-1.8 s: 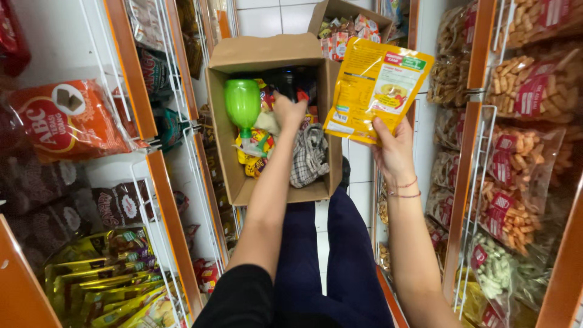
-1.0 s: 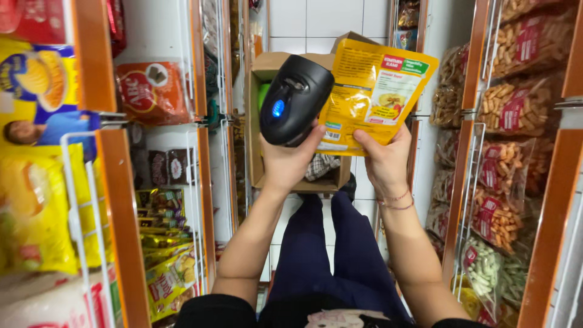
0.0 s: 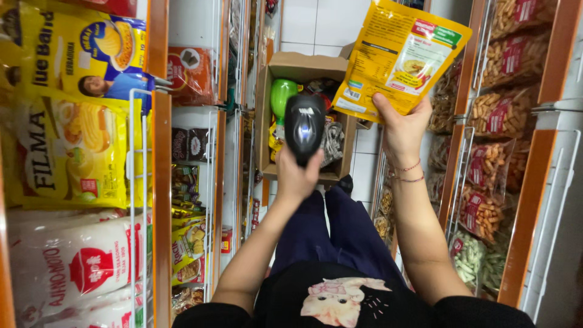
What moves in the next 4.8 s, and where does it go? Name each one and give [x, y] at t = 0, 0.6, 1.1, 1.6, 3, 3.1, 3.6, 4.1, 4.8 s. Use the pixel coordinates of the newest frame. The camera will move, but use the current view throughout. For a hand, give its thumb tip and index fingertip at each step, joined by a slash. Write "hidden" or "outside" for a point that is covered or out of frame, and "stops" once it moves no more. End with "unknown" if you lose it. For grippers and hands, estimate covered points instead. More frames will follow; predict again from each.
yellow Masako seasoning packet: [401, 62] [381, 113] [330, 145] [289, 206] outside outside outside outside outside
black barcode scanner: [304, 126] [303, 113] stops
left hand: [320, 153]/[312, 142] [313, 123]/[296, 107] [339, 166]/[319, 134] [312, 275]/[242, 257] outside outside outside outside [302, 137]/[294, 124]
right hand: [377, 97]/[396, 80] [367, 134]/[380, 122] [359, 181]/[346, 148] [320, 239]/[299, 193] outside outside outside outside [342, 113]/[341, 108]

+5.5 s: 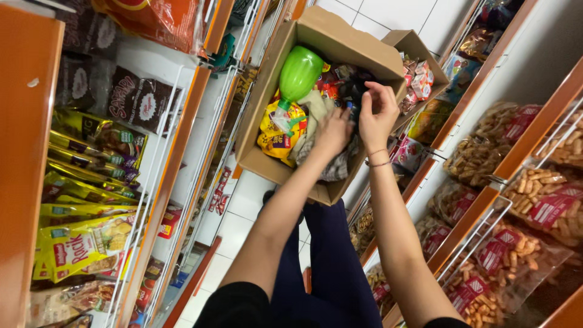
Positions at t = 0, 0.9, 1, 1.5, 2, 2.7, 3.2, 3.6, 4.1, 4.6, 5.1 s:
yellow Masako seasoning packet: hidden hidden hidden hidden [309, 113] [278, 184] outside outside outside outside outside
beige cloth: [315, 111] [307, 127] [321, 130] [344, 105] [338, 101] stops
left hand: [349, 124]/[345, 104] [299, 130]/[300, 116] [314, 125]/[314, 100] [322, 123]/[322, 112] [310, 128]/[305, 120] [247, 257]/[218, 211] outside outside outside outside outside
right hand: [367, 92]/[368, 85] [312, 136]/[310, 107] [320, 124]/[317, 106] [362, 112]/[354, 91] [336, 126]/[340, 84] [285, 210]/[288, 167] outside outside outside outside outside

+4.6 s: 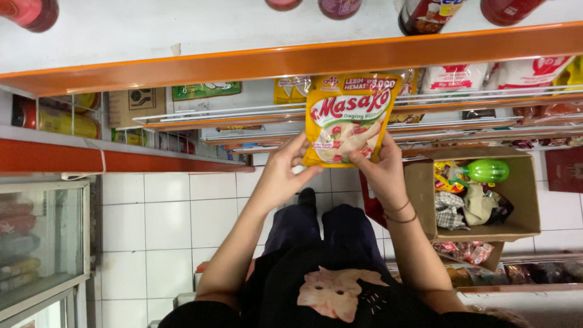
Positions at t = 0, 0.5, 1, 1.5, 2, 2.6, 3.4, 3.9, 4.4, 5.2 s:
yellow Masako seasoning packet: [350, 119] [378, 98] [380, 89] [381, 87] [391, 82] hidden hidden hidden hidden hidden
beige cloth: [479, 203] [479, 203] [479, 203] [479, 203] [479, 203] [489, 208] [480, 186] [510, 187] [515, 195] hidden
checkered cloth: [449, 210] [449, 210] [449, 210] [449, 210] [449, 210] [449, 210] [449, 210] [449, 210] [472, 220] [566, 202]
left hand: [321, 168]/[315, 131] [352, 124]/[346, 101] [358, 102]/[353, 91] [358, 107]/[351, 90] [474, 161]/[487, 151] [498, 213]/[518, 207] [492, 197]/[496, 197] [494, 205]/[510, 208] [445, 208]/[449, 213] [493, 206]/[501, 207]
right hand: [350, 152]/[360, 126] [399, 120]/[418, 100] [403, 98]/[408, 90] [403, 100]/[408, 94] [506, 160]/[516, 155] [559, 241]/[562, 240] [518, 240]/[528, 240] [500, 230]/[525, 236] [500, 231]/[526, 236] [501, 231]/[531, 237]

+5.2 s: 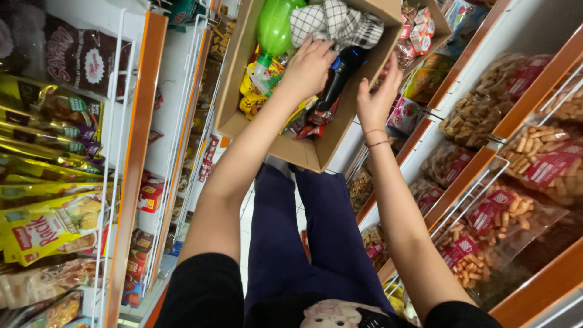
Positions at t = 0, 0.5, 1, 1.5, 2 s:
checkered cloth: [335, 25] [270, 64] stops
large open cardboard box: [305, 68] [300, 66] [296, 74] [301, 79] [365, 46]
left hand: [326, 67]/[334, 53] [263, 139]/[262, 155] [232, 101]/[230, 107] [230, 85]/[220, 93] outside/[281, 3]
right hand: [366, 80]/[396, 49] [359, 19]/outside [378, 72]/[379, 54] [373, 90]/[383, 97] [451, 62]/[452, 72]

